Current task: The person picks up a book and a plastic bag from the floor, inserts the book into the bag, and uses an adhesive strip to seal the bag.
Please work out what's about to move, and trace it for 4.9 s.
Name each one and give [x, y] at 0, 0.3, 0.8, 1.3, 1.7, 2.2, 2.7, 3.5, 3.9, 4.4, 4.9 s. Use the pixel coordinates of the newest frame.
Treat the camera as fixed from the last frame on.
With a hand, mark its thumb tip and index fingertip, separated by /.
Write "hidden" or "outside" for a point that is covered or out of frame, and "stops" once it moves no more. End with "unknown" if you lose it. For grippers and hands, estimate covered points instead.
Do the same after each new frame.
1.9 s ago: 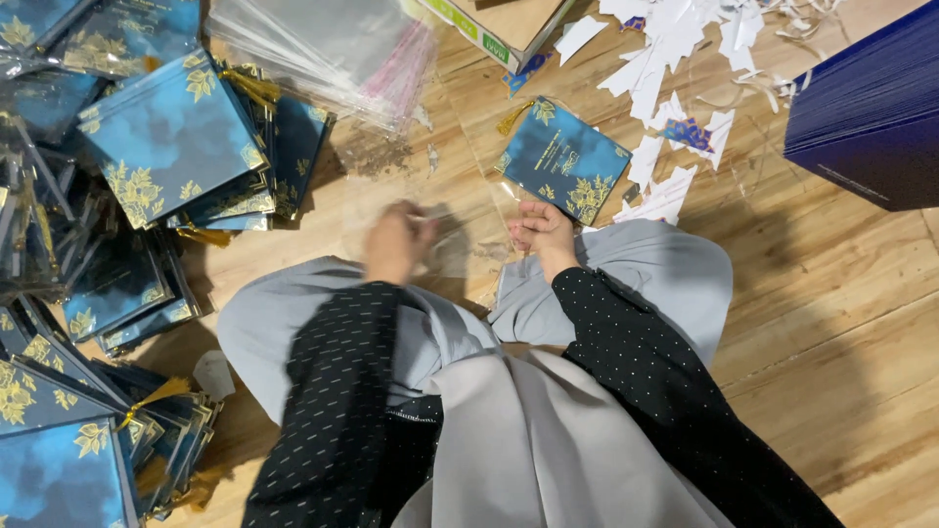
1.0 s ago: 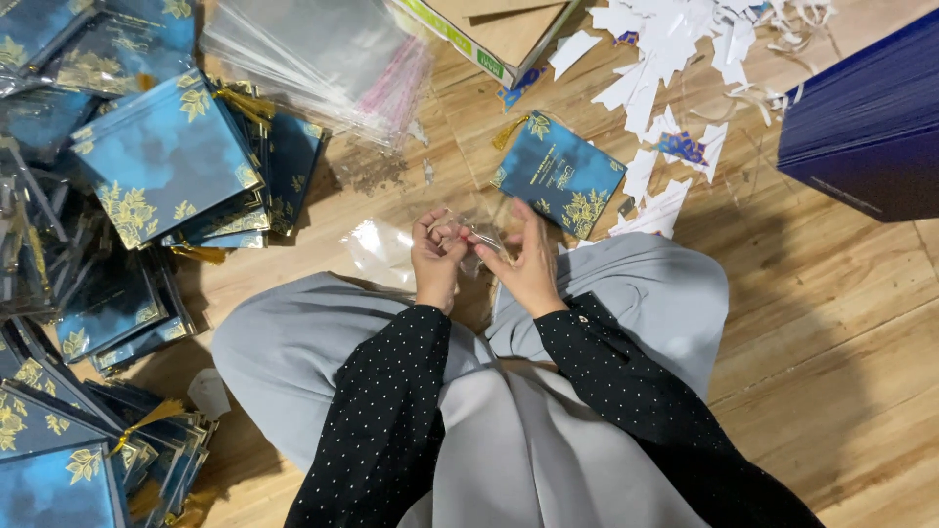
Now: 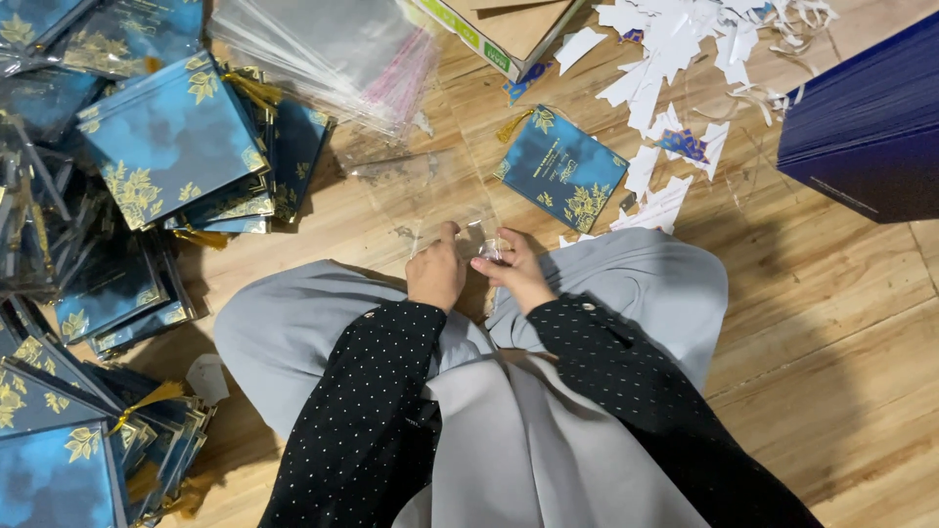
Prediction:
blue book with gold floral cover: [560, 167] [560, 167] [560, 177] [535, 198] [533, 211] [533, 276] [538, 270] [547, 279] [515, 316] [615, 214] [561, 251]
clear plastic bag: [433, 205] [426, 189] [418, 192] [395, 196] [395, 196] [395, 196] [395, 196] [395, 196] [395, 196] [390, 212] [393, 205]
left hand: [453, 260]/[453, 233] [442, 223]/[453, 198] [490, 234]/[476, 207] [507, 203]/[495, 198] [473, 193]/[409, 142] [486, 219]/[495, 219] [490, 211]/[490, 212] [501, 223]/[505, 231] [513, 256]/[506, 269] [480, 264]/[451, 242] [464, 255]/[451, 250]
right hand: [481, 258]/[504, 226] [477, 222]/[483, 182] [572, 214]/[614, 157] [596, 193]/[597, 181] [578, 221]/[573, 209] [586, 261]/[576, 233] [606, 258]/[567, 232] [660, 240]/[544, 228] [538, 287]/[519, 275] [650, 205]/[640, 187] [589, 221]/[585, 219]

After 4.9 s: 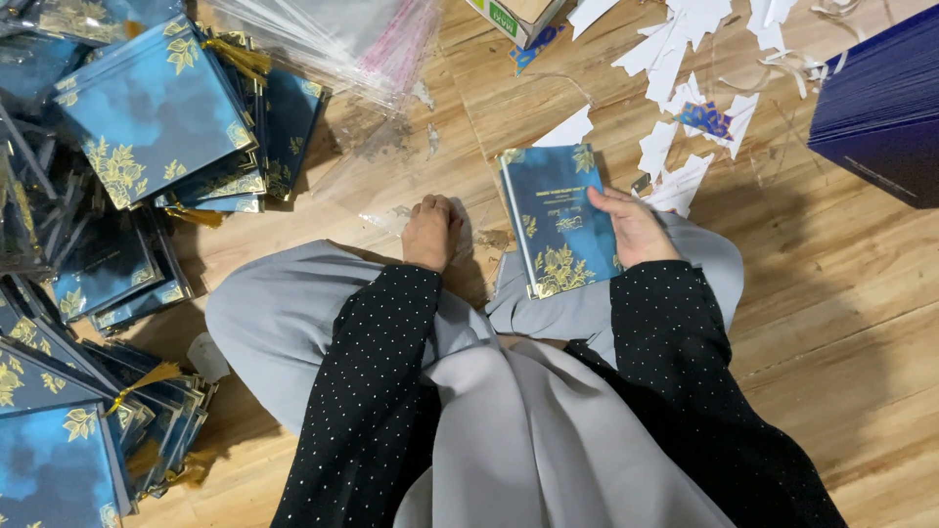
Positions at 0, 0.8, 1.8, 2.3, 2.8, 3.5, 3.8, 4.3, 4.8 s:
clear plastic bag: [381, 173] [389, 183] [389, 177] [387, 125] [412, 154] [389, 157] [401, 148] [401, 133] [404, 136]
left hand: [460, 225]/[447, 220] [427, 183]/[431, 210] [440, 185]/[425, 198] [428, 151]/[411, 173] [463, 209]/[447, 212] [463, 213]/[458, 213] [462, 223]/[466, 220] [456, 195]/[449, 202] [455, 211]/[449, 206]

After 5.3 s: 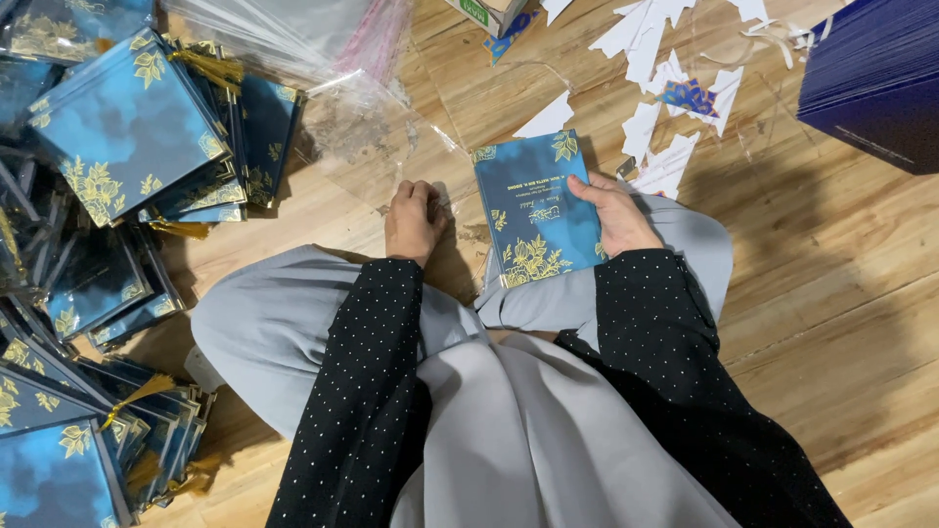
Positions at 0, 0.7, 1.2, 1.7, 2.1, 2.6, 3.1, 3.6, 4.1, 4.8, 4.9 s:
blue book with gold floral cover: [538, 207] [537, 211] [538, 209] [540, 211] [512, 232] [515, 225] [512, 227] [516, 227] [519, 224] [520, 218] [520, 216]
left hand: [443, 215]/[433, 199] [446, 211]/[431, 206] [432, 210]/[426, 204] [430, 210]/[421, 207] [434, 206]/[426, 205] [433, 202]/[429, 201] [443, 208]/[429, 198] [446, 209]/[430, 197] [442, 204]/[429, 204] [422, 190]/[421, 190] [418, 191]/[419, 184]
right hand: [570, 180]/[564, 176] [564, 182]/[560, 182] [565, 180]/[561, 180] [569, 182]/[564, 181] [537, 200]/[536, 197] [544, 197]/[542, 195] [537, 195]/[537, 194] [540, 196]/[541, 197] [541, 196]/[542, 199] [544, 188]/[545, 189] [549, 186]/[548, 185]

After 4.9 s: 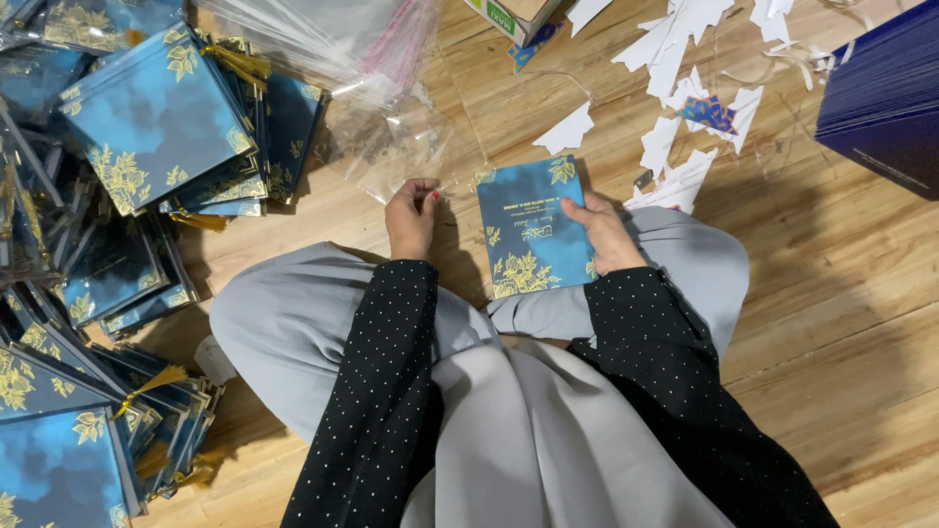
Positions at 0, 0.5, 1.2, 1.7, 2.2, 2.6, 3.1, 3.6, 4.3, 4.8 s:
blue book with gold floral cover: [536, 227] [564, 191] [541, 193] [529, 190] [529, 190] [529, 190] [529, 190] [533, 184] [511, 173] [537, 214]
clear plastic bag: [406, 144] [398, 145] [394, 148] [415, 163] [479, 134] [500, 148] [502, 146] [362, 53] [359, 208] [392, 187]
left hand: [435, 198]/[436, 191] [431, 187]/[430, 189] [435, 190]/[428, 179] [472, 209]/[470, 206] [430, 187]/[408, 172] [478, 174]/[465, 156] [440, 161]/[429, 156] [395, 101]/[389, 103] [462, 204]/[467, 172] [475, 218]/[481, 201]
right hand: [564, 198]/[563, 197] [604, 177]/[601, 180] [565, 187]/[576, 181] [481, 198]/[487, 189] [528, 174]/[527, 164] [513, 160]/[514, 157] [523, 165]/[523, 159] [571, 186]/[583, 182] [550, 180]/[561, 156] [572, 171]/[547, 134]

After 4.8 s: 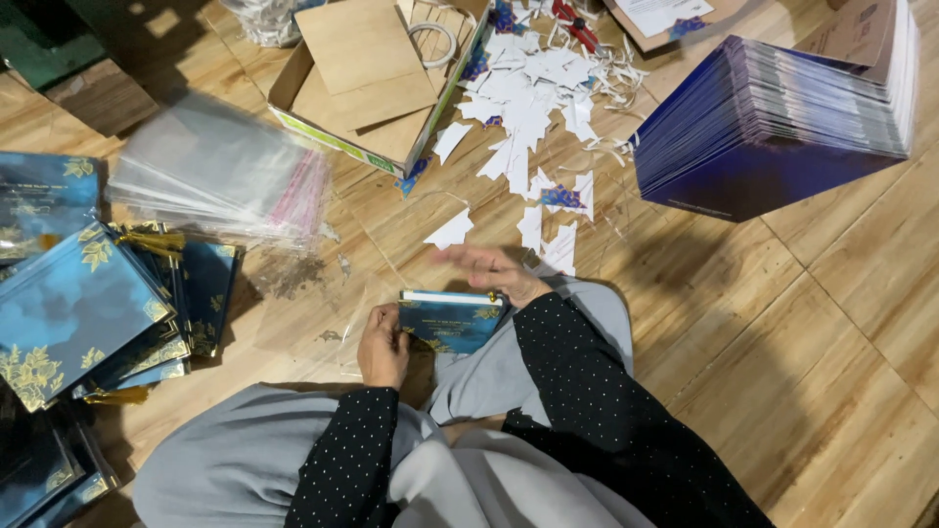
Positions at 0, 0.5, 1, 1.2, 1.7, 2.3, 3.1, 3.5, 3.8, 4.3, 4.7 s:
blue book with gold floral cover: [452, 318] [450, 315] [450, 310] [450, 309] [406, 277] [413, 348] [462, 313] [460, 306] [458, 318] [454, 336] [448, 340]
clear plastic bag: [320, 326] [320, 319] [326, 322] [322, 320] [249, 263] [246, 256] [332, 273] [329, 271] [328, 276] [329, 282] [335, 301]
left hand: [402, 334]/[404, 318] [402, 331]/[402, 316] [403, 330]/[405, 315] [401, 330]/[404, 318] [210, 282]/[198, 262] [190, 274]/[189, 267] [396, 275]/[392, 272] [404, 267]/[401, 266] [407, 273]/[402, 274] [415, 284]/[408, 288] [415, 298]/[410, 299]
right hand: [464, 280]/[438, 255] [461, 333]/[464, 294] [473, 297]/[491, 258] [472, 305]/[477, 288] [451, 259]/[459, 247] [436, 316]/[432, 299] [466, 268]/[468, 261] [464, 266]/[466, 262] [459, 274]/[462, 273] [446, 288]/[447, 282] [436, 295]/[429, 281]

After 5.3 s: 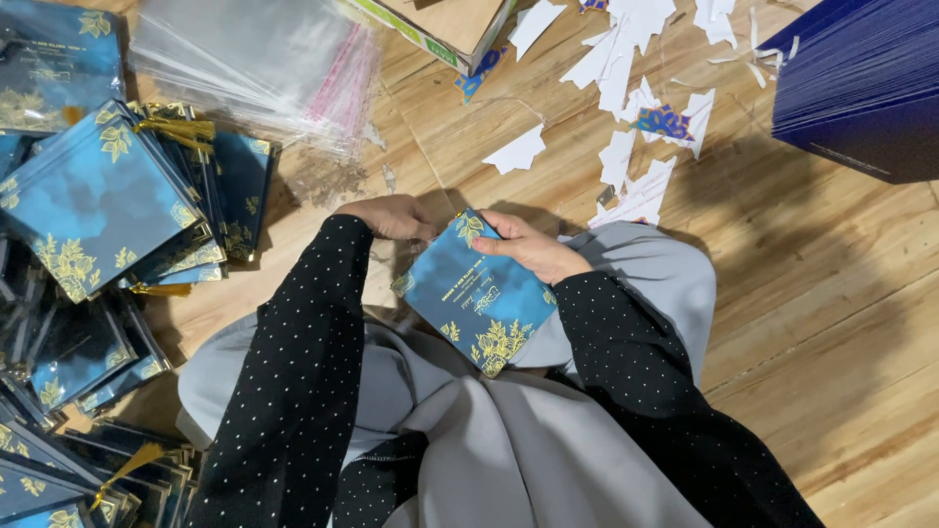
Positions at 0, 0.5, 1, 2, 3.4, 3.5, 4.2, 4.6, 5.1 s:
blue book with gold floral cover: [477, 290] [477, 272] [476, 255] [489, 248] [487, 261] [488, 261] [486, 258] [488, 258] [498, 253]
clear plastic bag: [374, 264] [381, 247] [378, 251] [386, 256] [400, 254] [401, 254] [407, 246] [408, 243] [395, 238]
left hand: [431, 237]/[428, 240] [434, 195]/[425, 197] [424, 204]/[426, 201] [417, 207]/[418, 208] [450, 198]/[460, 201] [449, 201]/[463, 193] [448, 193]/[470, 178] [453, 191]/[473, 183] [476, 223]/[458, 205]
right hand: [475, 244]/[463, 226] [478, 237]/[478, 204] [486, 227]/[484, 198] [502, 216]/[500, 187] [485, 238]/[474, 202] [485, 238]/[473, 203] [477, 235]/[466, 207] [477, 233]/[470, 199] [487, 221]/[481, 191]

